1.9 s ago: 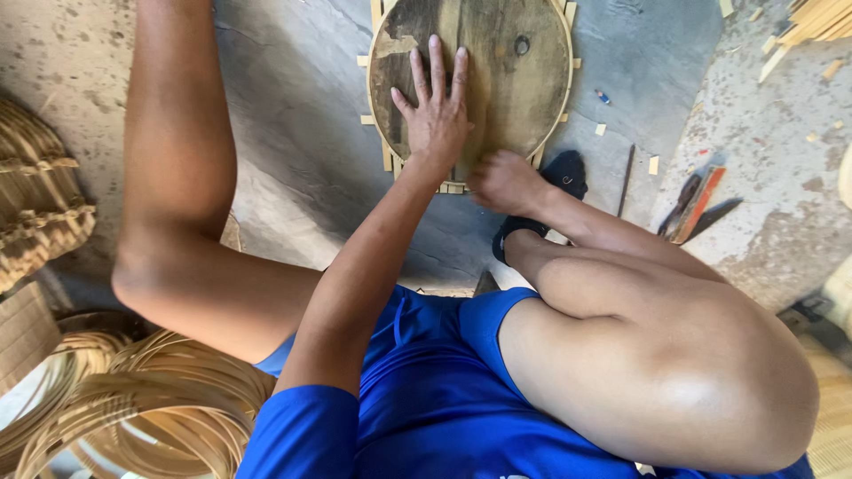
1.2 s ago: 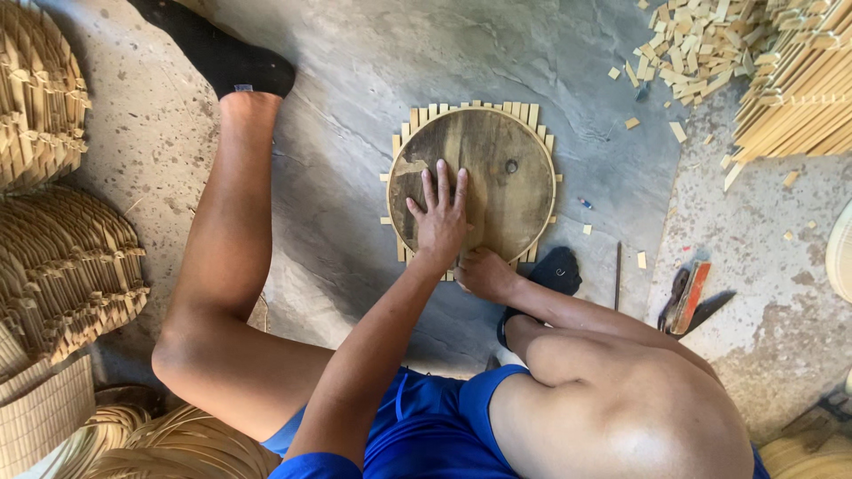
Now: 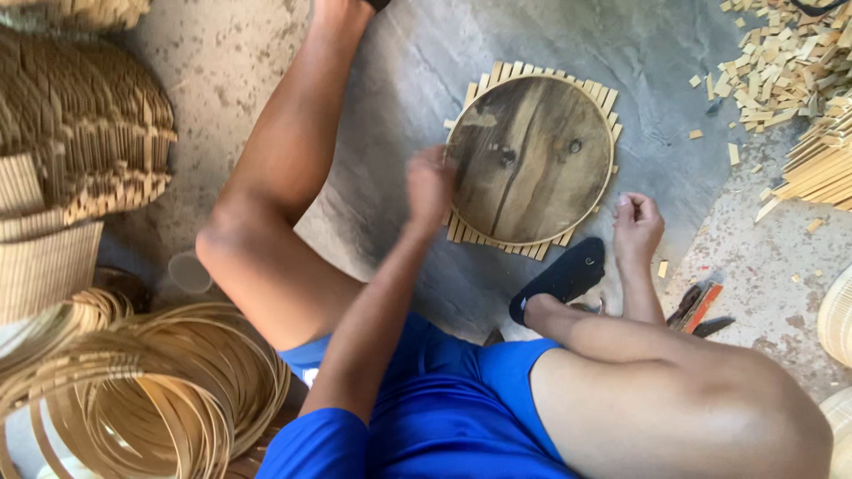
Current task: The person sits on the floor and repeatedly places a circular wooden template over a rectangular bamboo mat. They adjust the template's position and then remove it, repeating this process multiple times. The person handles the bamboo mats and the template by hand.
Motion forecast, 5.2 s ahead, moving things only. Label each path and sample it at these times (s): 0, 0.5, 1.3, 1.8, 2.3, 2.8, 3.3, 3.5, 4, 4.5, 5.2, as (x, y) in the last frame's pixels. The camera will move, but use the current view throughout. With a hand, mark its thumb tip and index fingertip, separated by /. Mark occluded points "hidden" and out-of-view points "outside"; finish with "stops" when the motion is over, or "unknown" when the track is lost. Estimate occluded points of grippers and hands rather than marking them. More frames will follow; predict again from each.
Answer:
round wooden template: (528, 160) (527, 163) (522, 165) (519, 156) (520, 153) (524, 151) (532, 160) (508, 172) stops
small blue marking pen: (616, 199) (616, 199) (616, 199) (616, 199) (616, 199) (616, 199) (616, 199) (616, 199) (615, 204) (662, 181) hidden
left hand: (447, 168)/(449, 156) (437, 157)/(436, 152) (433, 169)/(427, 164) (428, 163)/(424, 160) (426, 159)/(424, 159) (431, 152)/(431, 151) (442, 157)/(438, 155) (446, 149)/(440, 142) (501, 179)/(507, 160) (507, 215)/(509, 138) (517, 181)/(530, 147)
right hand: (619, 200)/(618, 199) (610, 196)/(608, 196) (594, 199)/(590, 199) (593, 193)/(593, 193) (597, 181)/(598, 183) (595, 191)/(594, 195) (601, 194)/(598, 196) (637, 209)/(635, 209) (612, 208)/(619, 206) (671, 185)/(671, 177) (449, 123)/(448, 121)

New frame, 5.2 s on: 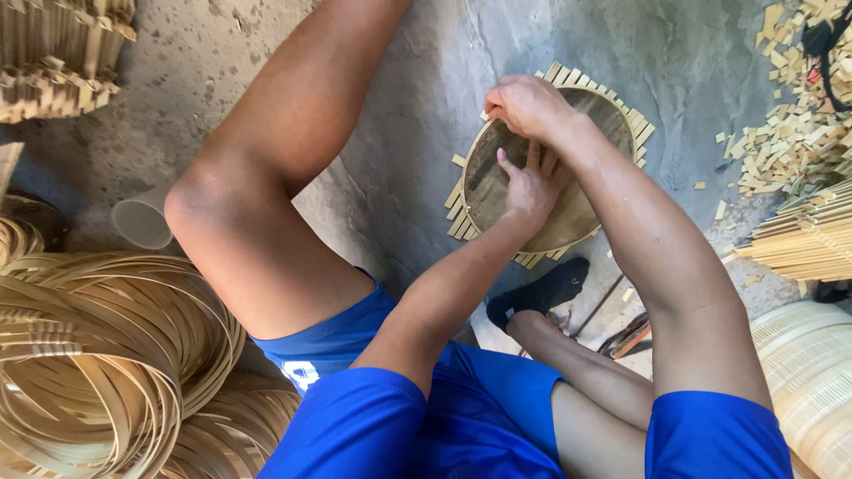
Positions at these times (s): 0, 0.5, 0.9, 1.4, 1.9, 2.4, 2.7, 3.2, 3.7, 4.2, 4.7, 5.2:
left hand: (547, 188)/(567, 155) (549, 186)/(569, 148) (536, 228)/(557, 155) (539, 231)/(557, 150) (535, 233)/(549, 152) (532, 226)/(545, 147) (526, 222)/(544, 145) (519, 183)/(540, 143) (518, 177)/(540, 135) (514, 181)/(536, 136) (505, 168)/(529, 124) (508, 193)/(530, 118)
right hand: (494, 114)/(492, 111) (514, 98)/(513, 96) (559, 90)/(557, 86) (626, 152)/(628, 151) (615, 206)/(618, 207) (588, 244)/(592, 242) (528, 268)/(529, 263) (420, 191)/(421, 182) (421, 185)/(423, 181) (413, 194)/(415, 187) (419, 208)/(419, 201) (473, 250)/(471, 244)

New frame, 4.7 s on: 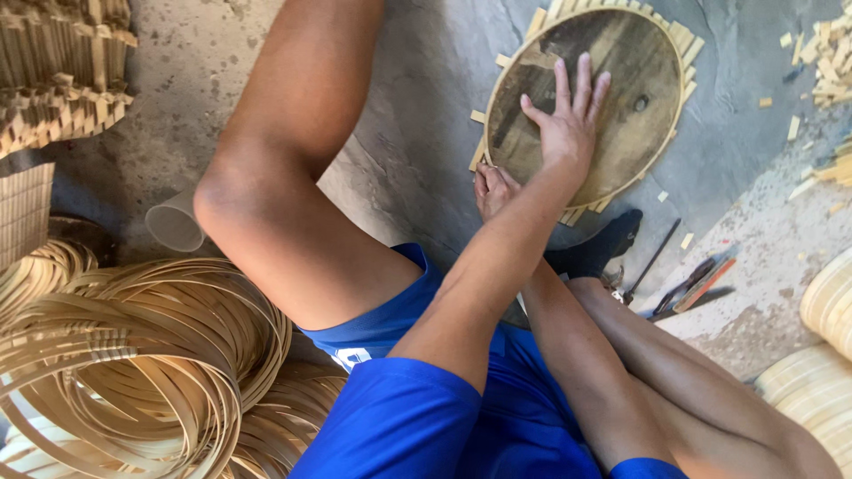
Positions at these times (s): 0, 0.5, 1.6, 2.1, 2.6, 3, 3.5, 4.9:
round wooden template: (583, 109) (583, 109) (583, 109) (617, 96) outside (679, 25) (744, 230) (818, 193)
woven bamboo slat mat: (583, 109) (583, 109) (583, 109) (583, 109) (583, 109) (583, 109) (583, 109) outside
small blue marking pen: hidden hidden (826, 155) (680, 146) (720, 155) hidden hidden (653, 200)
left hand: (575, 123)/(606, 69) (578, 152)/(609, 61) (584, 160)/(609, 70) (534, 61)/(519, 53) outside (571, 20)/(571, 14) (677, 169)/(673, 160) outside
right hand: (480, 176)/(479, 168) (537, 219)/(535, 212) (823, 170)/(827, 160) (693, 144)/(676, 141) (735, 157)/(714, 153) (684, 208)/(667, 204) (647, 209)/(634, 202) (667, 201)/(651, 194)

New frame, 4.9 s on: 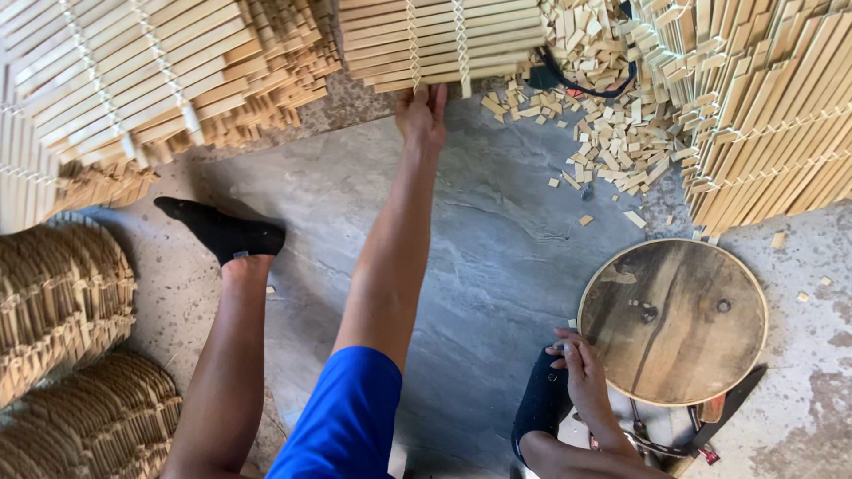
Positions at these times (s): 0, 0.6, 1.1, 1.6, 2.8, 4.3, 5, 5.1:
woven bamboo slat mat: (439, 27) (410, 52) (269, 163) (307, 104) outside (551, 45) stops
woven bamboo slat mat: (792, 113) (792, 113) (792, 113) (792, 113) (792, 113) (834, 117) (733, 121) (722, 130)
small blue marking pen: (558, 349) (562, 295) hidden hidden (485, 215) (584, 333) (629, 285) (633, 304)
left hand: (420, 87)/(418, 80) (365, 120)/(364, 123) (216, 295)/(216, 285) (292, 217)/(293, 210) (377, 87)/(375, 79) (688, 131)/(677, 135) (590, 116)/(591, 99) (591, 119)/(593, 99)
right hand: (570, 345)/(556, 340) (564, 312)/(561, 298) (456, 66)/(460, 57) unknown

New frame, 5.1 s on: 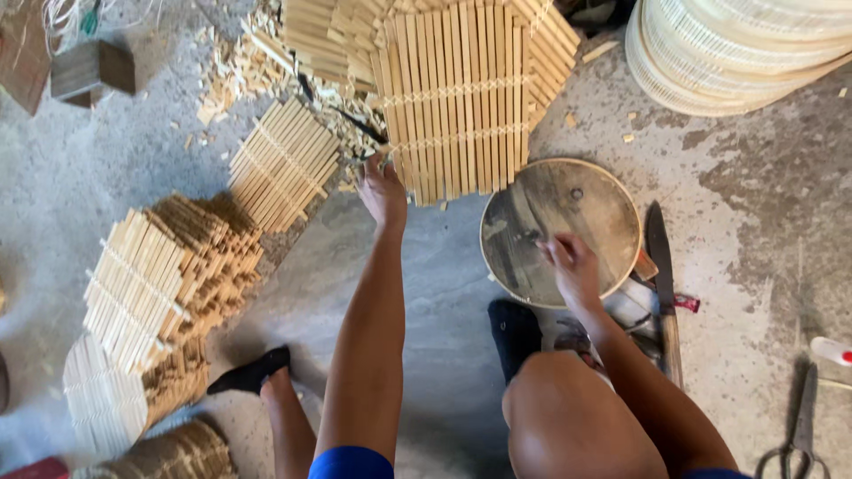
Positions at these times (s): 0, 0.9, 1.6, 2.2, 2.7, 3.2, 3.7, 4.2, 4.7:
round wooden template: (560, 233) (560, 233) (560, 233) (525, 236) (367, 309) (358, 323) (359, 323) (358, 313) (374, 298)
woven bamboo slat mat: (453, 106) (360, 295) (378, 328) (372, 307) stops
small blue marking pen: (543, 245) (471, 274) (549, 243) (614, 218) (444, 259) (439, 262) (446, 253) (441, 257) (440, 263)
left hand: (388, 161)/(380, 151) (323, 352)/(327, 343) (404, 340)/(411, 335) (485, 281)/(485, 277) (374, 360)/(370, 356) (361, 366)/(356, 363) (352, 370)/(353, 366) (361, 368)/(363, 367) (378, 368)/(379, 366)
right hand: (552, 240)/(550, 236) (473, 257)/(474, 259) (499, 259)/(499, 252) (615, 208)/(617, 206) (441, 252)/(443, 248) (436, 260)/(439, 257) (441, 247)/(445, 249) (442, 252)/(444, 255) (435, 254)/(442, 258)

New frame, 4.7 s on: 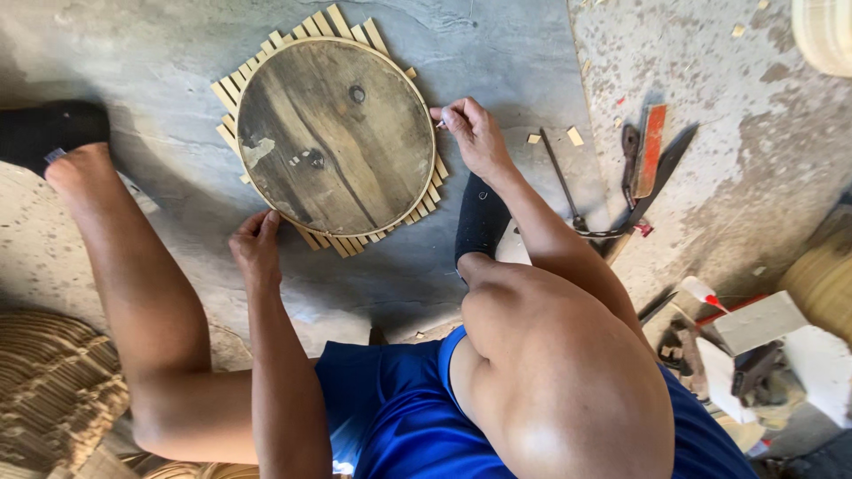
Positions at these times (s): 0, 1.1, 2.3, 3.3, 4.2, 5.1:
round wooden template: (335, 137) (324, 121) (327, 93) (327, 109) (328, 125) (330, 123)
small blue marking pen: (442, 124) (445, 111) (455, 86) (444, 105) (437, 112) (440, 111)
left hand: (274, 214)/(272, 210) (241, 213)/(243, 205) (257, 198)/(250, 190) (254, 195)/(252, 189) (264, 198)/(265, 195) (264, 198)/(266, 196)
right hand: (445, 110)/(443, 115) (449, 101)/(447, 108) (460, 76)/(457, 79) (452, 95)/(449, 100) (441, 103)/(437, 110) (445, 102)/(444, 109)

